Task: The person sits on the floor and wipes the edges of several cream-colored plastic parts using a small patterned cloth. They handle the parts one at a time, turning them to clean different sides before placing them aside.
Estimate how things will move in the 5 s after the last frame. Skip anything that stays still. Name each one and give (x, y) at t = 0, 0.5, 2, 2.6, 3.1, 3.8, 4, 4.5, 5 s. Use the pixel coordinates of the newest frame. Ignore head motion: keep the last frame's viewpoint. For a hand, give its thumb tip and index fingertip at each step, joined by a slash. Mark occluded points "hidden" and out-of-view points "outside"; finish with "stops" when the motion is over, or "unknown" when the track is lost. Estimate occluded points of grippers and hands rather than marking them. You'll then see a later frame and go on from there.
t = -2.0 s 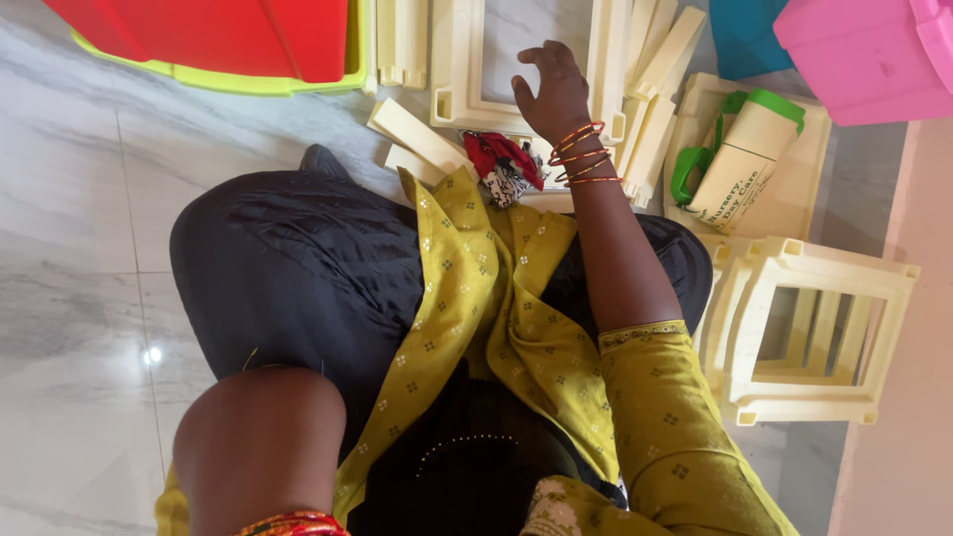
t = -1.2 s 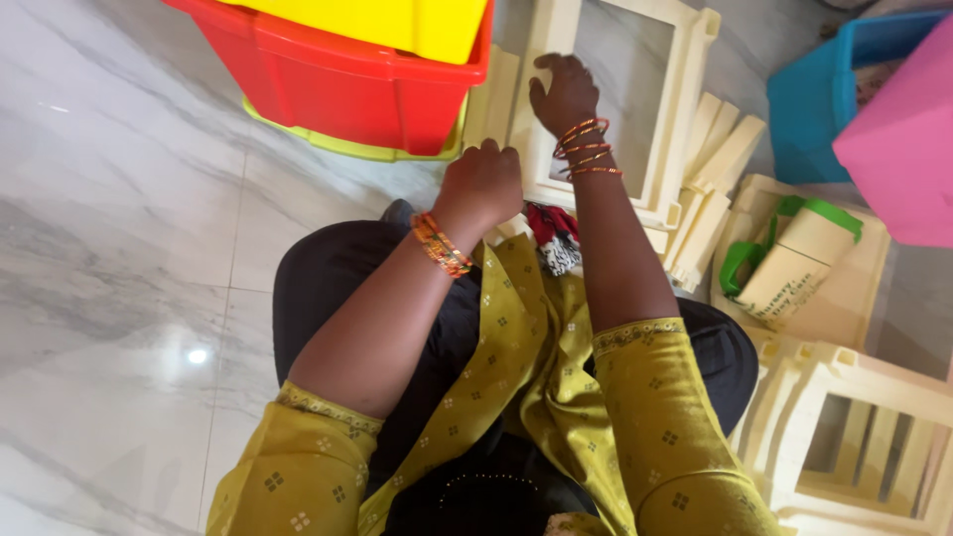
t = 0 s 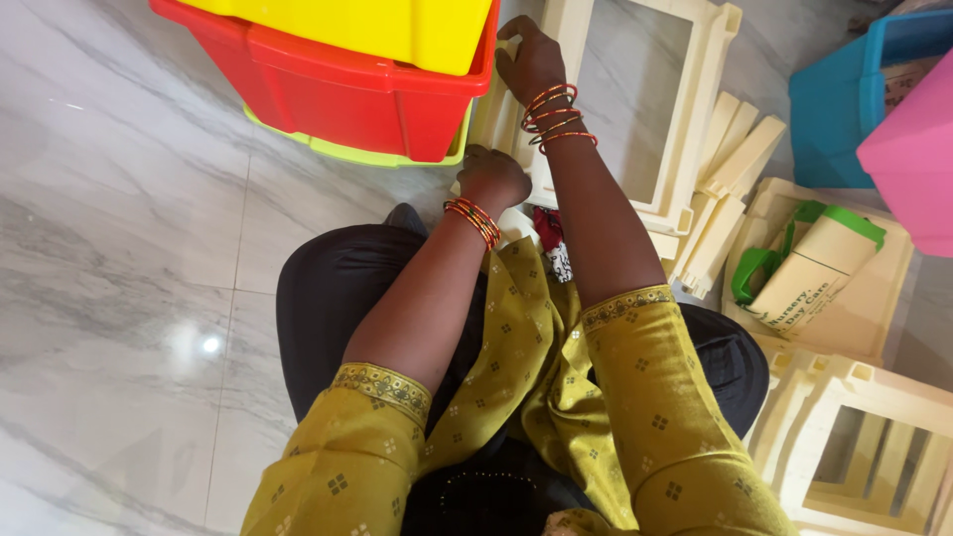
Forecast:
cream hollow plastic rack leg: (493, 104) (539, 109) (654, 267) (678, 233) (722, 216) (717, 184) (719, 179) (685, 186) (714, 175)
red, black and white patterned cloth: (552, 243) (552, 243) (552, 243) (576, 227) (605, 252) (612, 258) (603, 258) (660, 196) (607, 254)
left hand: (524, 171)/(486, 155) (559, 189)/(512, 164) (592, 247)/(577, 217) (588, 200)/(584, 213) (596, 194)/(610, 199) (592, 216)/(592, 187) (588, 209)/(589, 181) (570, 207)/(571, 174) (597, 207)/(589, 175)
right hand: (501, 55)/(507, 39) (557, 59)/(561, 39) (599, 228)/(606, 217) (582, 217)/(579, 206) (606, 222)/(610, 210) (635, 228)/(616, 210) (600, 251)/(602, 210) (654, 216)/(667, 203) (620, 245)/(610, 247)

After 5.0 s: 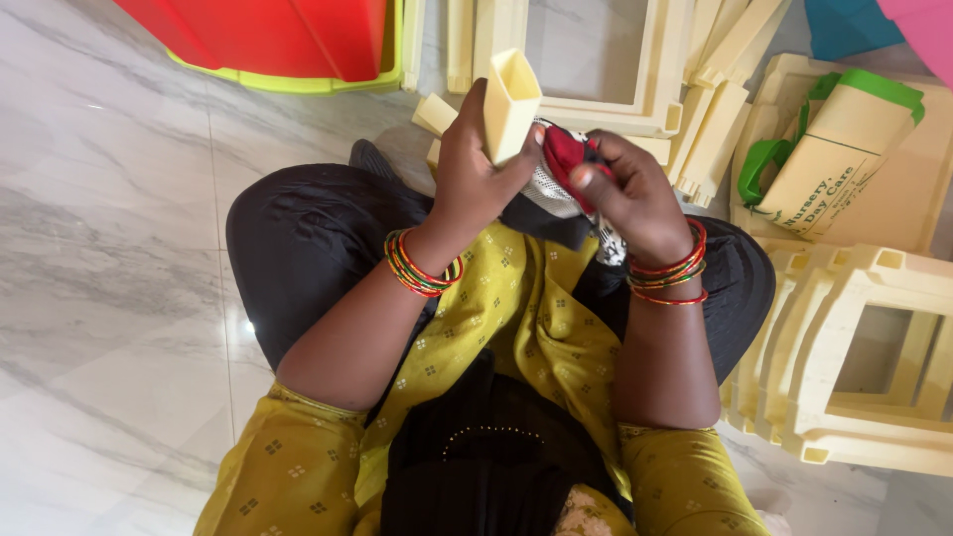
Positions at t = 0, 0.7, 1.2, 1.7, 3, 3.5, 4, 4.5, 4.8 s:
cream hollow plastic rack leg: (509, 107) (552, 151) (529, 142) (529, 139) (514, 116) (521, 133) (522, 128) (529, 133) (513, 142)
red, black and white patterned cloth: (567, 182) (576, 182) (579, 168) (576, 172) (588, 166) (566, 173) (598, 159) (554, 190) (598, 171)
left hand: (539, 132)/(523, 95) (569, 175)/(553, 121) (557, 156)/(540, 117) (555, 166)/(551, 122) (543, 147)/(541, 109) (559, 149)/(550, 133) (559, 148)/(550, 132) (546, 155)/(536, 128) (513, 114)/(504, 71)
right hand: (579, 170)/(573, 173) (577, 160)/(590, 102) (582, 165)/(575, 140) (616, 136)/(591, 118) (613, 148)/(590, 128) (573, 171)/(577, 138) (601, 142)/(633, 109) (608, 151)/(578, 157) (607, 144)/(619, 120)

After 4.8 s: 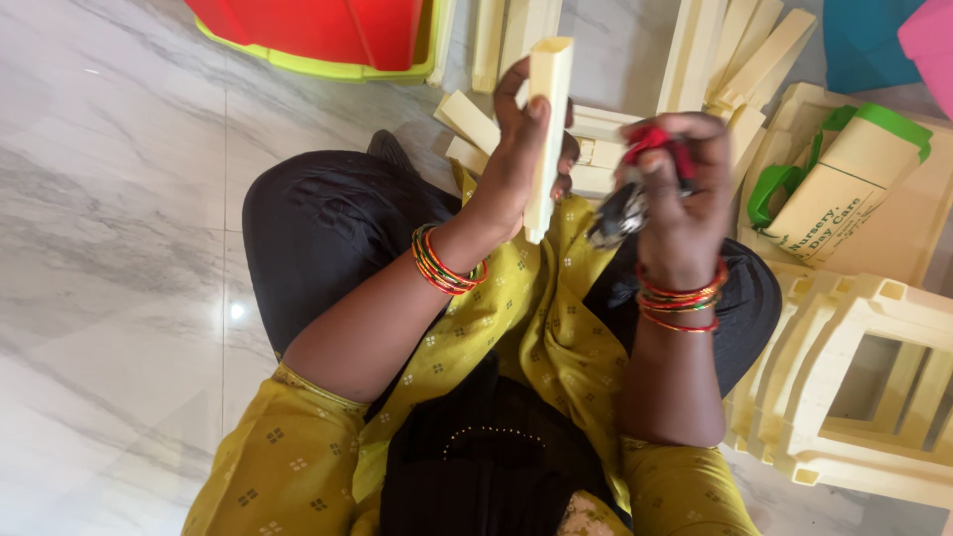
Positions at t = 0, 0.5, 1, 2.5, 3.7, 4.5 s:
cream hollow plastic rack leg: (546, 137) (573, 199) (583, 193) (578, 198) (561, 180) (550, 173)
red, black and white patterned cloth: (643, 176) (642, 166) (652, 166) (642, 158) (602, 173) (588, 176)
left hand: (553, 108)/(543, 63) (584, 155)/(607, 111) (585, 158)/(595, 107) (590, 163)/(585, 120) (560, 128)/(562, 117) (550, 113)/(556, 130)
right hand: (644, 148)/(659, 126) (623, 150)/(654, 109) (639, 138)/(652, 134) (628, 134)/(632, 129) (589, 149)/(588, 142) (569, 155)/(571, 149)

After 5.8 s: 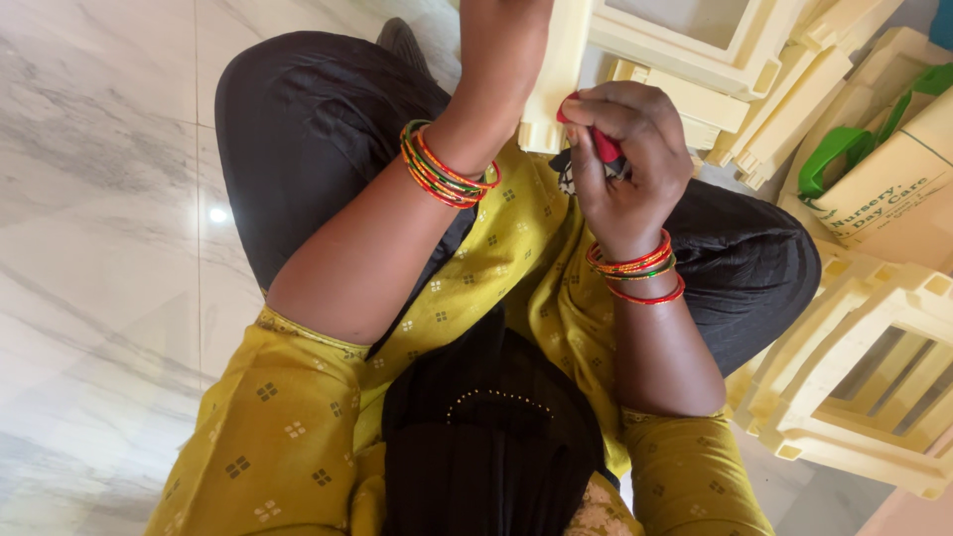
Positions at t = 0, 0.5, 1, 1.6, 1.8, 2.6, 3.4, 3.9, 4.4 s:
cream hollow plastic rack leg: (558, 60) (602, 93) (611, 101) (557, 59) (585, 79) (606, 90) (609, 92) (594, 75) (619, 96)
red, black and white patterned cloth: (594, 143) (665, 96) (689, 77) (599, 144) (645, 119) (677, 96) (686, 93) (647, 117) (696, 96)
left hand: outside/(549, 1) (624, 18)/(629, 9) (630, 37)/(636, 22) outside/(552, 1) outside/(598, 25) (625, 25)/(645, 34) (625, 34)/(648, 33) (609, 1)/(616, 26) (636, 29)/(655, 27)
right hand: (575, 113)/(581, 106) (644, 64)/(653, 59) (668, 45)/(678, 34) (577, 113)/(584, 108) (622, 83)/(631, 78) (658, 62)/(668, 56) (668, 56)/(676, 50) (625, 84)/(634, 77) (668, 62)/(675, 56)

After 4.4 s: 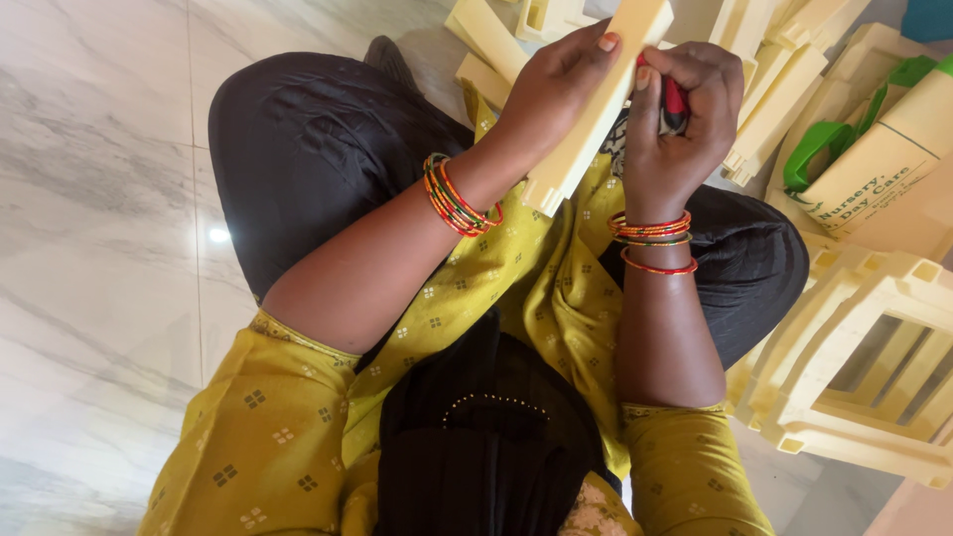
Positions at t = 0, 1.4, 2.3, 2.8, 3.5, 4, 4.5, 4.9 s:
cream hollow plastic rack leg: (599, 104) (553, 70) (592, 95) (551, 70) (612, 113) (596, 105) (604, 124) (581, 94)
red, black and white patterned cloth: (670, 101) (586, 160) (649, 110) (593, 149) (714, 87) (672, 96) (706, 86) (635, 115)
left hand: (610, 40)/(631, 37) outside/(556, 24) (602, 37)/(622, 34) (608, 11)/outside (655, 75)/(655, 24) (625, 47)/(629, 25) (631, 71)/(638, 57) (601, 26)/(611, 18)
right hand: (641, 70)/(647, 64) (559, 128)/(568, 122) (623, 74)/(631, 69) (567, 117)/(571, 110) (709, 41)/(714, 41) (652, 58)/(658, 59) (688, 45)/(695, 46) (610, 84)/(619, 82)

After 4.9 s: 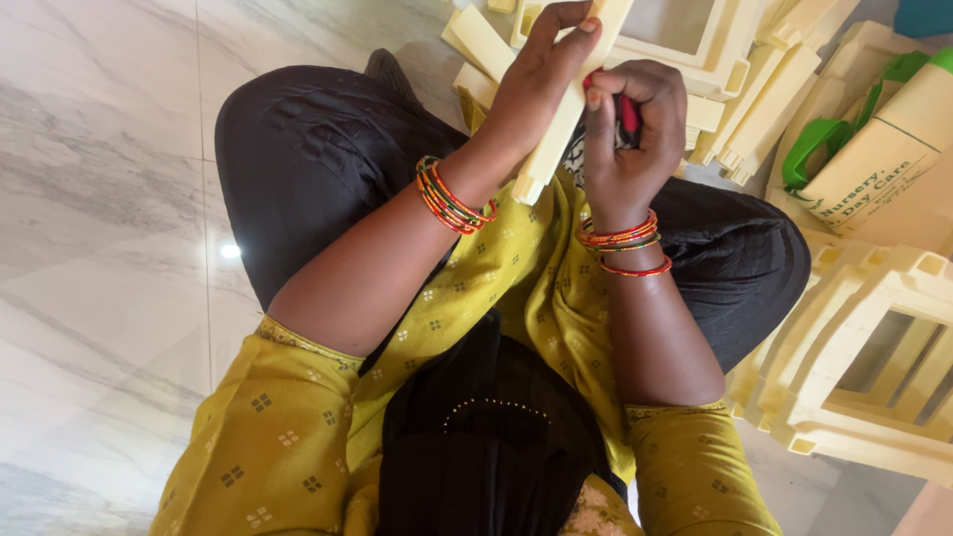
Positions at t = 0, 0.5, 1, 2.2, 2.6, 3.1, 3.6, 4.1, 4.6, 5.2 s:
cream hollow plastic rack leg: (572, 97) (585, 104) (558, 82) (590, 105) (603, 130) (595, 110) (596, 118) (601, 124) (580, 95) (566, 91)
red, black and white patterned cloth: (624, 116) (652, 98) (598, 135) (646, 112) (695, 89) (658, 104) (659, 75) (684, 75) (624, 101) (599, 110)
left hand: (589, 30)/(599, 22) (600, 41)/(611, 35) (569, 10)/(586, 3) (600, 42)/(629, 44) (620, 68)/(649, 75) (607, 48)/(631, 62) (616, 58)/(640, 50) (621, 68)/(647, 62) (598, 34)/(624, 33) (577, 24)/(598, 51)
right hand: (598, 86)/(607, 84) (622, 65)/(630, 66) (568, 105)/(578, 103) (624, 75)/(628, 80) (679, 48)/(683, 47) (640, 75)/(649, 59) (646, 81)/(665, 32) (673, 68)/(687, 36) (616, 88)/(625, 60) (592, 99)/(595, 72)

